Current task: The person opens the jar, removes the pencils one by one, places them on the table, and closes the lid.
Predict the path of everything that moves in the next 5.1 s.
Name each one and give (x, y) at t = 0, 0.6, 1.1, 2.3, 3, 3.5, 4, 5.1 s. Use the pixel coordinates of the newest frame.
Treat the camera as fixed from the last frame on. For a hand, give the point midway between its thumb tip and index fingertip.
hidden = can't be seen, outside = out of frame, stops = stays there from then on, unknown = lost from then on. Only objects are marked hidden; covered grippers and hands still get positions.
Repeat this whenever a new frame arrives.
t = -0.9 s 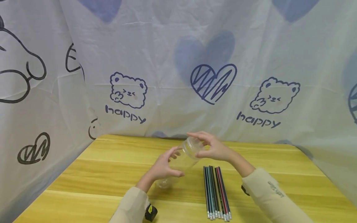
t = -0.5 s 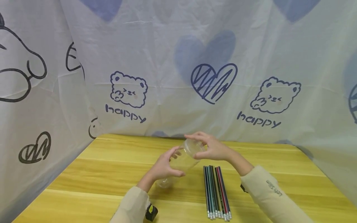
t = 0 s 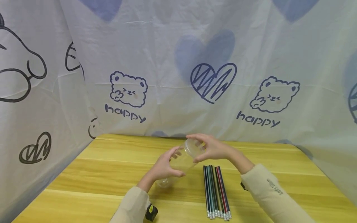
clear plastic jar: (178, 164) (178, 164) (179, 164) (179, 164) (179, 164) (180, 165) (180, 164) (188, 157)
clear plastic lid: (195, 149) (195, 149) (195, 149) (194, 149) (194, 150) (196, 150) (195, 150) (188, 138)
left hand: (184, 157) (183, 157) (184, 157) (183, 157) (183, 157) (184, 158) (183, 157) (187, 149)
right hand: (187, 147) (187, 143) (187, 141) (189, 138) (186, 145) (188, 142) (188, 141) (207, 137)

